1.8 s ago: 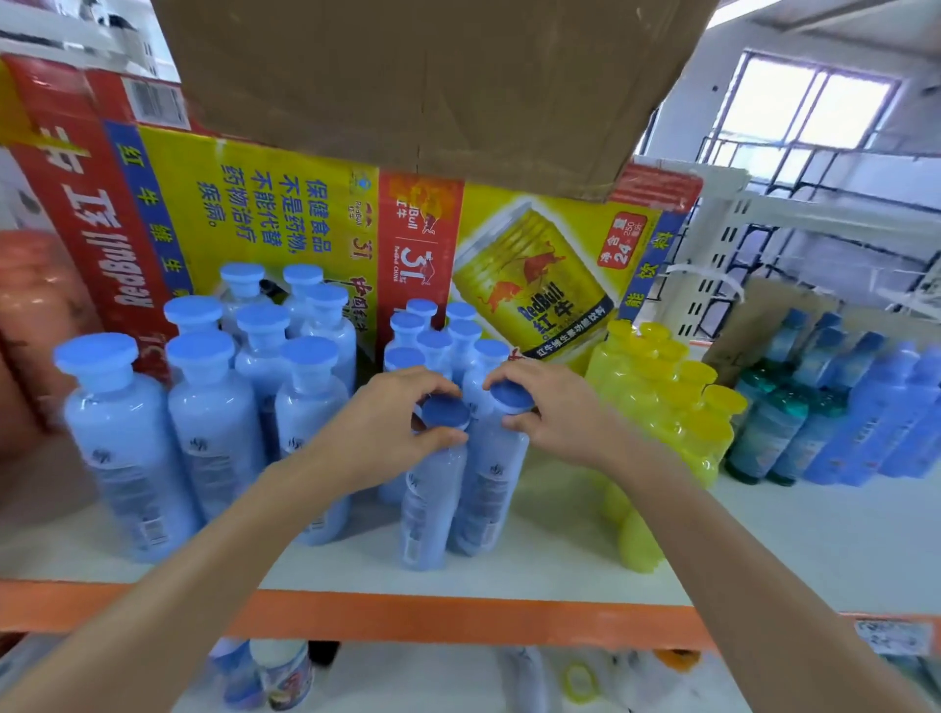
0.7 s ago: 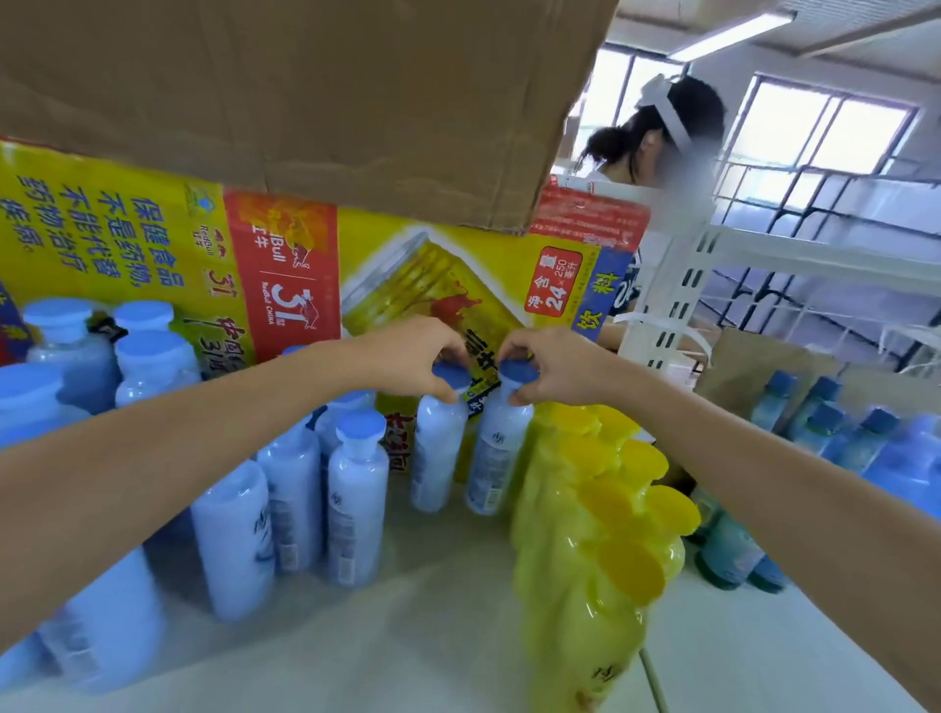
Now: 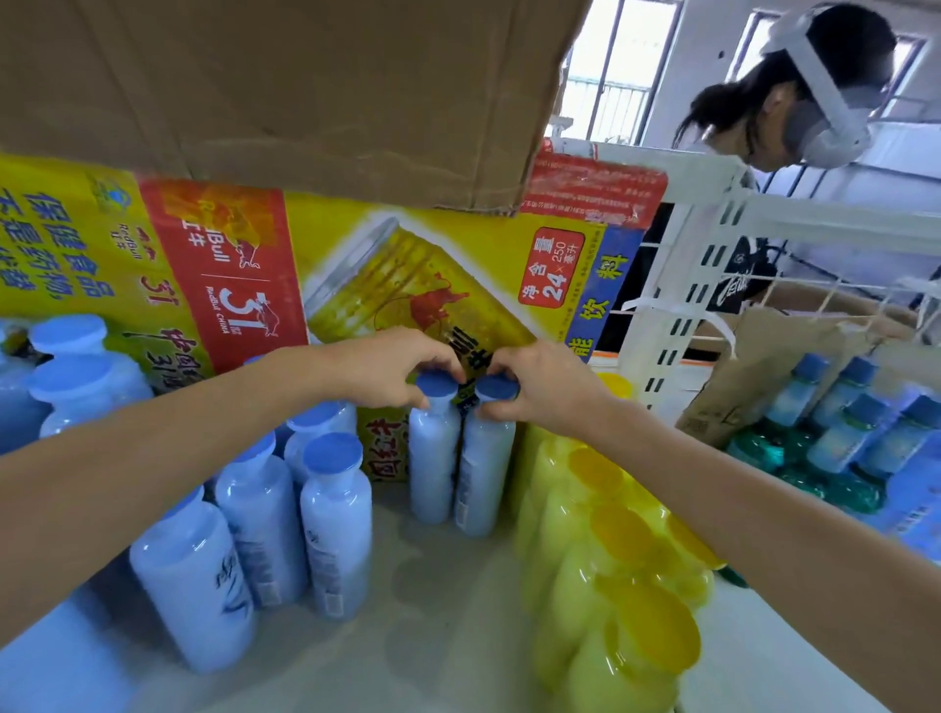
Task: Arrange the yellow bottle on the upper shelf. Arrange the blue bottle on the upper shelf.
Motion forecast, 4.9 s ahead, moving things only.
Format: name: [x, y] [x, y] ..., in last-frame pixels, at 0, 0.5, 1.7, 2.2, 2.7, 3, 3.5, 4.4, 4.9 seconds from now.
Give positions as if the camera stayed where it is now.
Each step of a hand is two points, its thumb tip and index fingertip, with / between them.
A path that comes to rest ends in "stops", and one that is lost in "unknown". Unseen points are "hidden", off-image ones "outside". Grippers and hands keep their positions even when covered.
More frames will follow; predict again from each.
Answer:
slim blue shampoo bottle: [434, 451] [430, 454] [423, 456] [425, 456] [444, 450] [450, 452] [447, 455] [447, 456] [456, 425]
slim blue shampoo bottle: [485, 459] [482, 453] [481, 463] [486, 460] [494, 461] [499, 454] [497, 458] [498, 457] [499, 386]
left hand: [435, 404]/[466, 377] [441, 407]/[469, 386] [441, 401]/[457, 374] [447, 398]/[461, 370] [464, 398]/[478, 375] [471, 400]/[486, 375] [461, 405]/[475, 367] [462, 401]/[469, 363] [450, 395]/[465, 354]
right hand: [470, 404]/[490, 375] [482, 417]/[465, 376] [482, 410]/[456, 393] [488, 404]/[463, 384] [483, 399]/[476, 366] [494, 399]/[481, 368] [493, 398]/[482, 368] [494, 396]/[488, 360] [500, 392]/[490, 360]

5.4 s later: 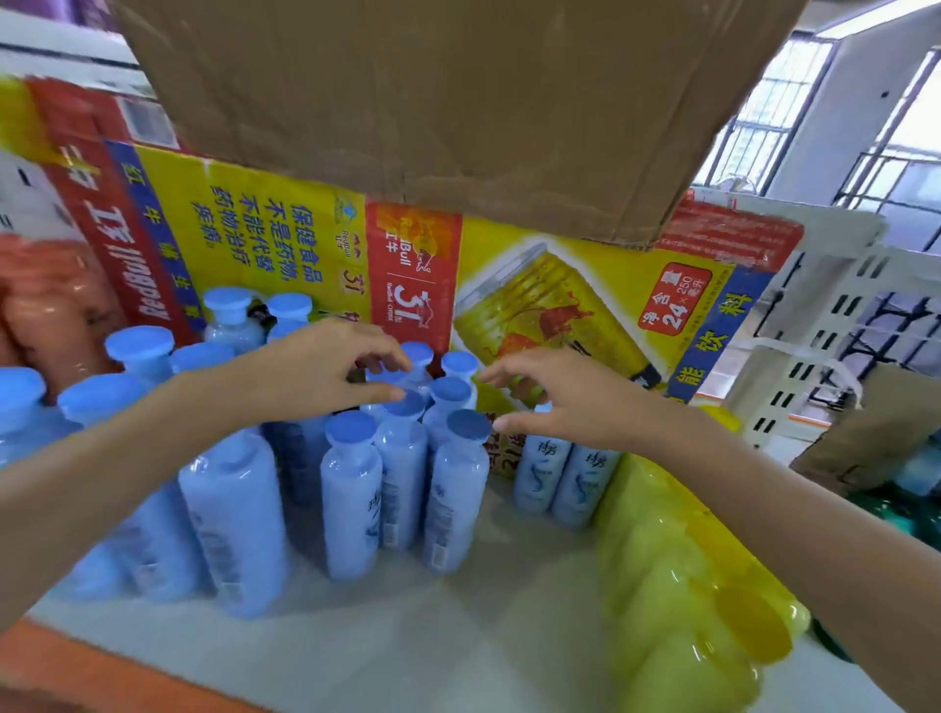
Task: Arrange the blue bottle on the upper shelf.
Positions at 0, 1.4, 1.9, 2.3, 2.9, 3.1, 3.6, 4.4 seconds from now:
slim blue shampoo bottle: [351, 497] [503, 497] [526, 492] [524, 488] [525, 488] [525, 487] [525, 488] [549, 480]
slim blue shampoo bottle: [456, 492] [581, 498] [590, 505] [581, 501] [581, 503] [579, 502] [579, 504] [601, 491]
left hand: [411, 393]/[417, 368] [527, 450]/[552, 429] [550, 445]/[576, 428] [538, 443]/[574, 435] [552, 439]/[571, 412] [549, 439]/[572, 416] [554, 442]/[570, 410] [578, 434]/[593, 406]
right hand: [486, 422]/[469, 374] [594, 448]/[577, 417] [599, 450]/[590, 422] [564, 434]/[603, 419] [589, 452]/[580, 417] [577, 447]/[585, 419] [576, 458]/[572, 422] [602, 435]/[600, 403]

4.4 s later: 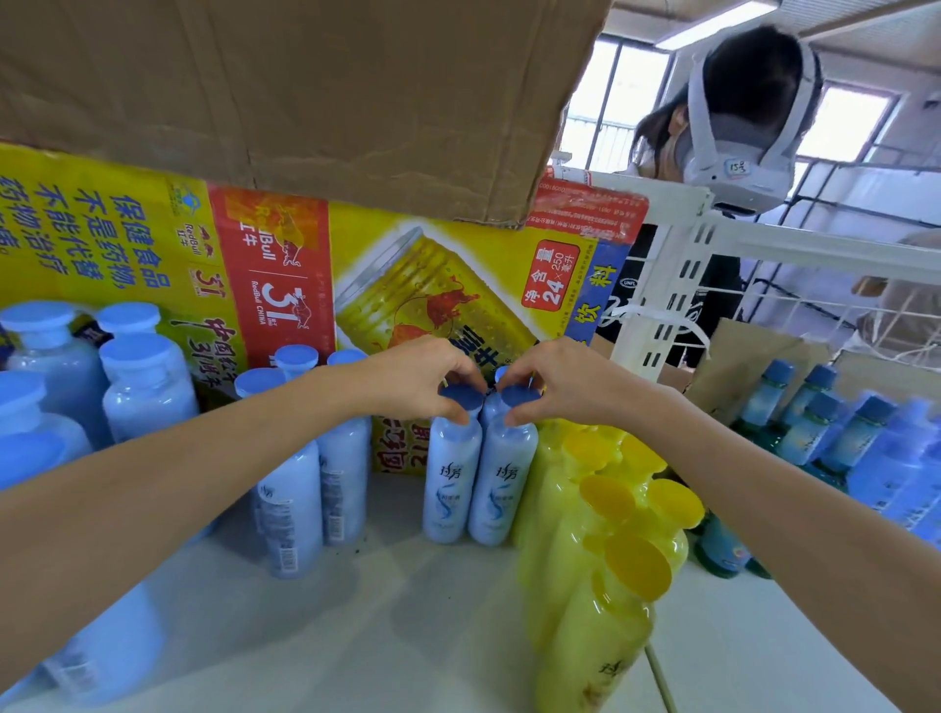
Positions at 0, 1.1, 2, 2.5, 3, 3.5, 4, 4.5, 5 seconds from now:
slim blue shampoo bottle: [451, 469] [453, 474] [465, 413] stops
slim blue shampoo bottle: [503, 470] [503, 477] [499, 417] stops
slim blue shampoo bottle: [290, 500] [290, 500] [290, 500] [288, 490] [288, 491] [332, 500] [444, 513] stops
slim blue shampoo bottle: [344, 473] [344, 473] [344, 473] [342, 463] [347, 471] [424, 508] [505, 513] stops
left hand: [475, 418]/[488, 389] [470, 425]/[487, 389] [397, 386]/[402, 352] [300, 420]/[303, 391] [302, 430]/[304, 395] [355, 436]/[362, 395] [467, 455]/[476, 418] [458, 463]/[491, 437] [474, 451]/[471, 412]
right hand: [498, 415]/[494, 384] [500, 430]/[493, 387] [448, 396]/[442, 358] [333, 417]/[307, 367] [335, 435]/[321, 395] [419, 459]/[406, 419] [513, 472]/[497, 430] [489, 467]/[505, 428] [516, 477]/[485, 431]

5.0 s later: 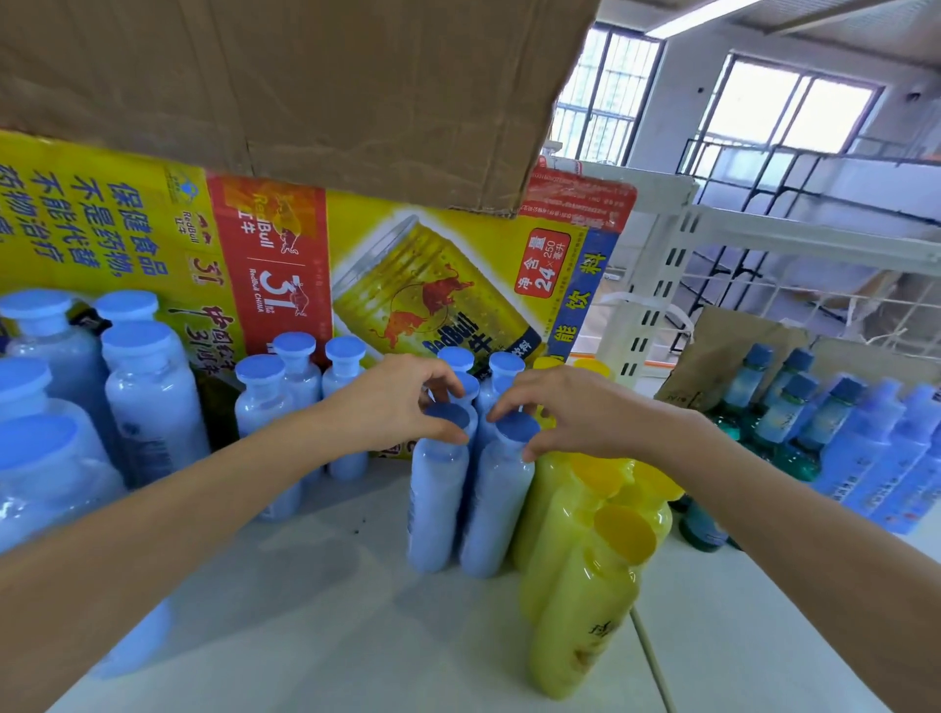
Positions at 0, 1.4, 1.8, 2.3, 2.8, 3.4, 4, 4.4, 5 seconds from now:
slim blue shampoo bottle: [438, 490] [447, 498] [449, 492] [449, 490] [449, 486] [448, 490] [459, 474] stops
slim blue shampoo bottle: [269, 434] [269, 434] [269, 434] [269, 434] [269, 434] [269, 434] [242, 438] [251, 436] [243, 460]
slim blue shampoo bottle: [347, 404] [347, 404] [347, 404] [347, 404] [347, 404] [347, 404] [347, 404] [342, 411] [338, 456]
left hand: [470, 432]/[467, 395] [473, 443]/[484, 413] [472, 434]/[485, 402] [452, 462]/[449, 413] [448, 536]/[436, 493] [446, 542]/[432, 489] [272, 373]/[276, 341] [284, 375]/[269, 344] [272, 384]/[266, 359]
right hand: [510, 456]/[480, 413] [501, 447]/[489, 412] [499, 438]/[489, 403] [492, 448]/[491, 414] [492, 447]/[491, 414] [487, 425]/[499, 388] [363, 366]/[338, 320] [342, 373]/[318, 342] [341, 413]/[315, 385]

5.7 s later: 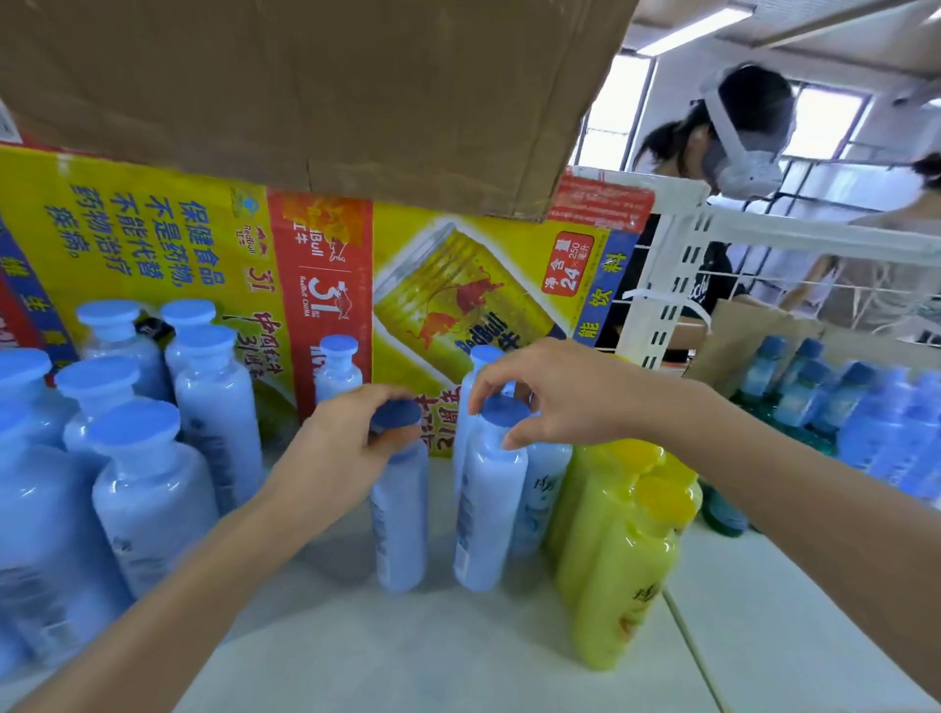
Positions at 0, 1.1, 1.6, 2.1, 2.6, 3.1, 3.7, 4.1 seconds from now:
slim blue shampoo bottle: [398, 497] [486, 516] [499, 530] [497, 529] [517, 531] [502, 525] [509, 524] [514, 527]
slim blue shampoo bottle: [490, 495] [547, 528] [555, 533] [561, 535] [557, 534] [557, 532] [557, 527] [554, 524]
left hand: [414, 420]/[418, 387] [480, 464]/[505, 428] [485, 471]/[479, 421] [500, 525]/[469, 485] [497, 534]/[478, 488] [497, 570]/[471, 527] [493, 564]/[476, 518] [504, 576]/[477, 525]
right hand: [494, 444]/[466, 412] [541, 486]/[525, 441] [533, 482]/[542, 438] [557, 477]/[536, 435] [548, 476]/[539, 434] [554, 476]/[531, 443] [554, 467]/[538, 430] [553, 469]/[541, 433]

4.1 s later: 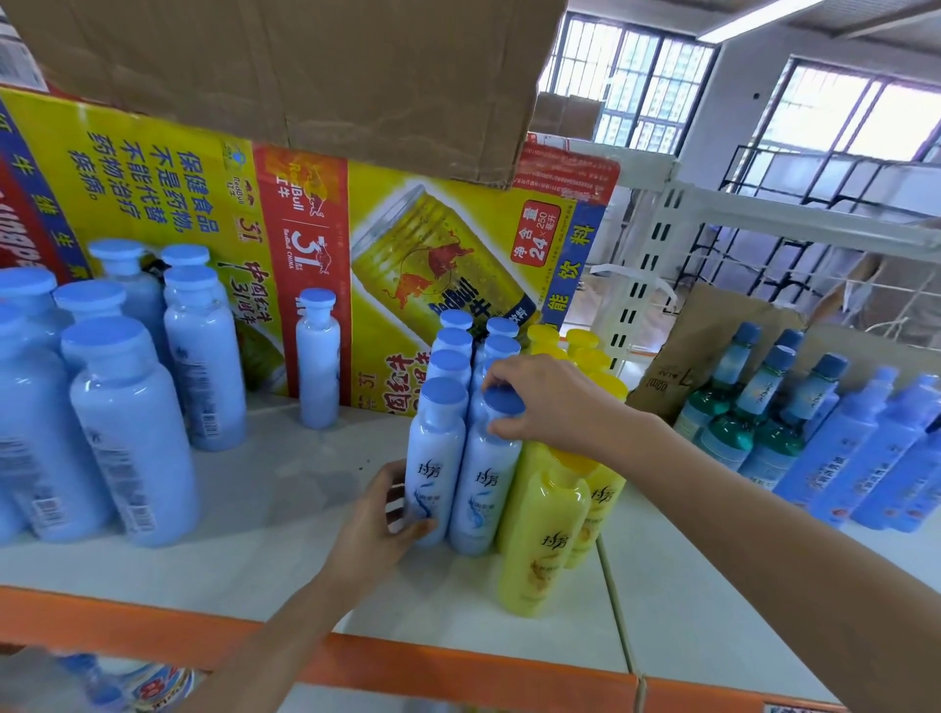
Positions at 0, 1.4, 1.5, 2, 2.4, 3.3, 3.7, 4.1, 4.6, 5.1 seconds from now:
slim blue shampoo bottle: [434, 463] [413, 421] stops
slim blue shampoo bottle: [318, 359] [315, 350] [316, 352] [321, 358] [330, 397] [386, 503] [403, 506] [418, 508] [424, 502] [433, 495]
left hand: [438, 518]/[420, 469] [334, 374]/[311, 337] [329, 366]/[301, 323] [344, 354]/[307, 329] [354, 396]/[333, 361] [388, 517]/[397, 459] [400, 525]/[414, 459] [410, 535]/[425, 467] [411, 538]/[408, 504] [399, 505]/[423, 504]
right hand: [486, 420]/[482, 388] [401, 335]/[414, 291] [392, 347]/[401, 299] [398, 349]/[412, 319] [399, 359]/[409, 321] [438, 456]/[443, 424] [438, 570]/[452, 519] [395, 588]/[431, 518] [387, 577]/[432, 520] [400, 573]/[444, 513]

